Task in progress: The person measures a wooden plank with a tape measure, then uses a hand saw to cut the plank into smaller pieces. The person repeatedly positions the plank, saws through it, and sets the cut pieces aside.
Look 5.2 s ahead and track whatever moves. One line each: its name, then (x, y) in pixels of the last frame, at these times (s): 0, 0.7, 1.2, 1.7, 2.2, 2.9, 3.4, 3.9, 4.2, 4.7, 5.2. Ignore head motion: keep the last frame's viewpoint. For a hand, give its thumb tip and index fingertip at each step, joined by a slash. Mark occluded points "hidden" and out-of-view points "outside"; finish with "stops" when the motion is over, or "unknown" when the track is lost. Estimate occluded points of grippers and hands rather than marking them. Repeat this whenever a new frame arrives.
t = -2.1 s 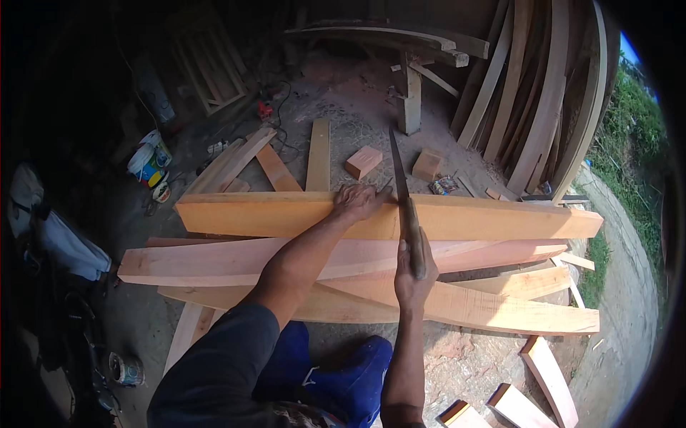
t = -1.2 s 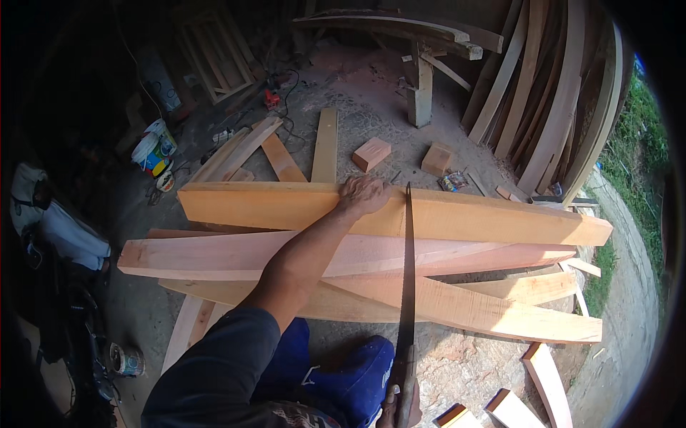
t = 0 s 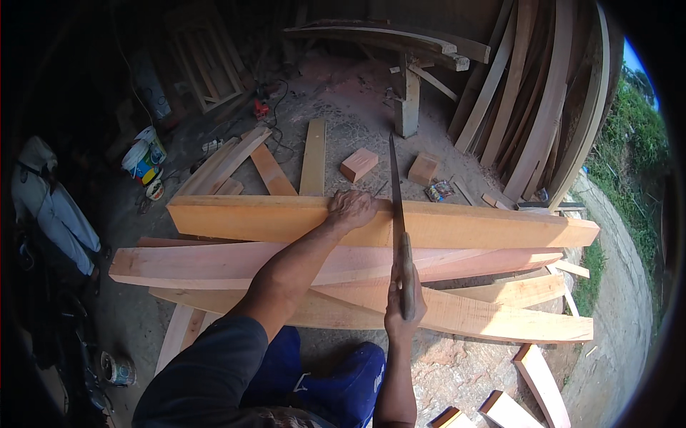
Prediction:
hand saw: (400, 225) (397, 268) (398, 248) (400, 233) (399, 204) (398, 303) (397, 297) (414, 238) (410, 234) (405, 203) (305, 240)
short orange wooden plank: hidden hidden hidden hidden hidden hidden hidden (287, 220) (294, 215) (335, 194) (335, 194)
left hand: (373, 201)/(364, 203) (373, 196)/(363, 201) (372, 194)/(363, 199) (371, 200)/(364, 204) (373, 202)/(365, 208) (374, 207)/(369, 206) (374, 207)/(369, 206) (370, 193)/(365, 198) (361, 203)/(357, 196) (338, 235)/(347, 225) (294, 254)/(295, 238)
right hand: (391, 284)/(408, 266) (385, 335)/(403, 314) (388, 318)/(405, 299) (392, 306)/(407, 286) (393, 272)/(407, 251) (384, 370)/(405, 346) (382, 362)/(403, 340) (405, 298)/(423, 278) (397, 297)/(421, 276) (379, 296)/(394, 270) (324, 314)/(323, 276)

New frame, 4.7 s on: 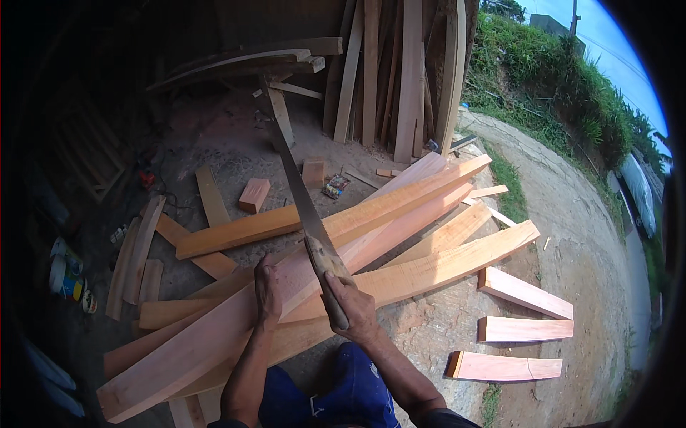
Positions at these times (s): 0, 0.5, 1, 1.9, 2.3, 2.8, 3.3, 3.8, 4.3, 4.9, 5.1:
hand saw: (309, 214) (241, 285) (243, 296) (239, 297) (235, 296) (238, 294) (235, 294) (236, 292) (244, 297) (247, 294) (249, 293)
curved orange-pink wooden plank: (402, 200) (402, 200) (404, 198) (433, 247) (432, 249) (491, 267) (474, 285) (462, 265) (490, 286) (528, 288) (524, 292)
left hand: (267, 268)/(269, 255) (238, 302)/(231, 288) (235, 311)/(235, 300) (231, 312)/(232, 301) (229, 311)/(230, 300) (231, 307)/(233, 298) (229, 309)/(232, 300) (231, 308)/(235, 300) (235, 310)/(235, 298) (238, 308)/(236, 295) (241, 309)/(240, 295)
right hand: (327, 300)/(327, 273) (293, 339)/(273, 309) (339, 238)/(327, 220) (393, 328)/(385, 314) (391, 316)/(402, 314) (500, 349)/(496, 344) (456, 371)/(448, 368) (389, 296)/(388, 296) (466, 329)/(454, 326) (524, 360)/(534, 356) (471, 353)/(487, 342)

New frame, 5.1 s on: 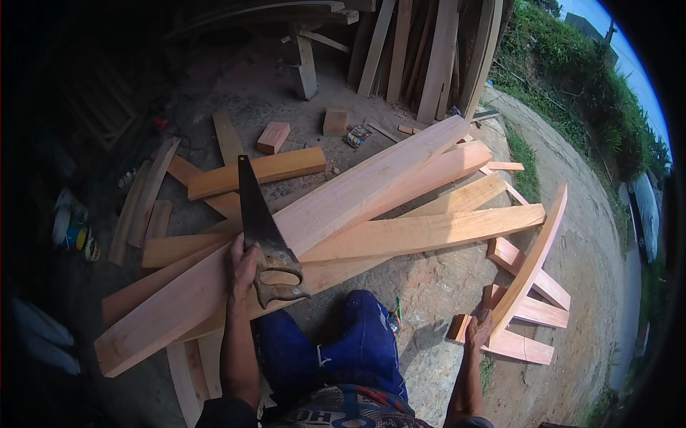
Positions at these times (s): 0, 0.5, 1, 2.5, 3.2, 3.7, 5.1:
hand saw: (263, 232) (277, 220) (363, 207) (414, 301) stops
long curved pink plank: (300, 225) (300, 225) (300, 225) (260, 261) (300, 253) (291, 246) (199, 269)
left hand: (255, 245)/(255, 231) (275, 237)/(259, 222) (354, 256)/(343, 231) (209, 262)/(199, 264) (212, 306)/(209, 298) (208, 308)/(189, 287) (224, 277)/(199, 249)
right hand: (474, 319)/(490, 310) (400, 295)/(407, 281) (347, 306)/(363, 272) (402, 353)/(407, 343) (300, 261)/(315, 262) (298, 258)/(294, 261) (316, 225)/(306, 187)

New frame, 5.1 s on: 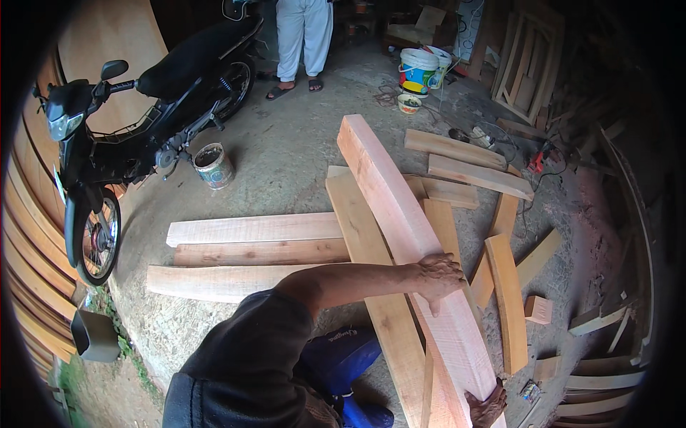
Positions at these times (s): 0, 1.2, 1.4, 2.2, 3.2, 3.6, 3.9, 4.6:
long curved pink plank: (429, 273) (440, 368) (451, 370) (453, 340) (448, 250) stops
left hand: (427, 315)/(454, 284) (401, 301)/(420, 290) (401, 298)/(425, 278) (418, 279)/(445, 258) (394, 332)/(423, 316) (344, 408)/(364, 403) (342, 413)/(362, 410) (340, 396)/(355, 389)
right hand: (464, 392)/(500, 379) (442, 412)/(461, 400) (449, 403)/(472, 390) (460, 405)/(496, 387) outside outside outside (384, 420)/(379, 423)

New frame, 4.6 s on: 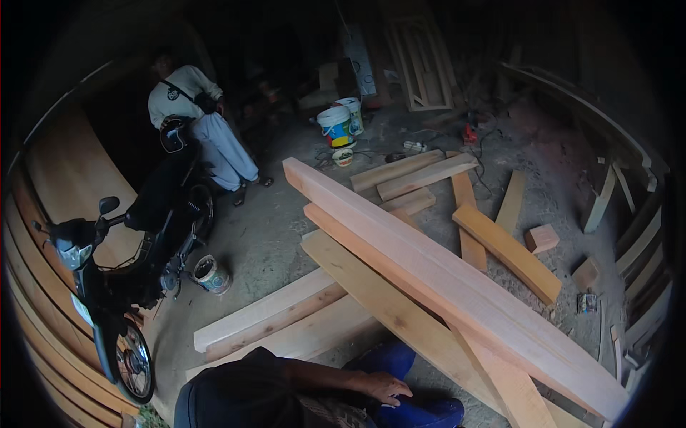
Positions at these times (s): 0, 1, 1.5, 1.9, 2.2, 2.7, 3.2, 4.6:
blue and orange tape measure: hidden hidden hidden hidden hidden (409, 381) (410, 384) (453, 315)
left hand: (395, 406)/(408, 395) (411, 402)/(426, 392) (407, 410)/(426, 401) (419, 409)/(441, 390) (420, 403)/(434, 387) (416, 392)/(423, 384) (416, 378)/(417, 378) (412, 380)/(414, 371)
right hand: (462, 416)/(459, 422) (403, 352)/(404, 352) (401, 357)/(402, 355) (408, 361)/(410, 358) (438, 368)/(441, 362) (413, 380)/(420, 370) (413, 380)/(419, 372) (446, 296)/(443, 291)

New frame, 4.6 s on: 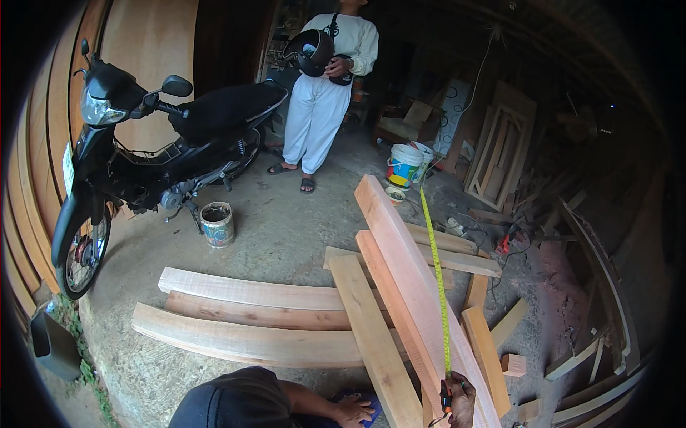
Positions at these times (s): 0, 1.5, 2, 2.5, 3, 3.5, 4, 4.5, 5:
blue and orange tape measure: (447, 398) (445, 321) (471, 373) outside outside outside outside outside outside
left hand: outside/(367, 423) (366, 424)/(365, 422) (366, 422)/(365, 421) (363, 423)/(364, 419) outside outside outside outside outside
right hand: (451, 382)/(447, 376) (441, 310)/(440, 309) (465, 369)/(470, 359) outside/(493, 427) outside outside outside outside outside

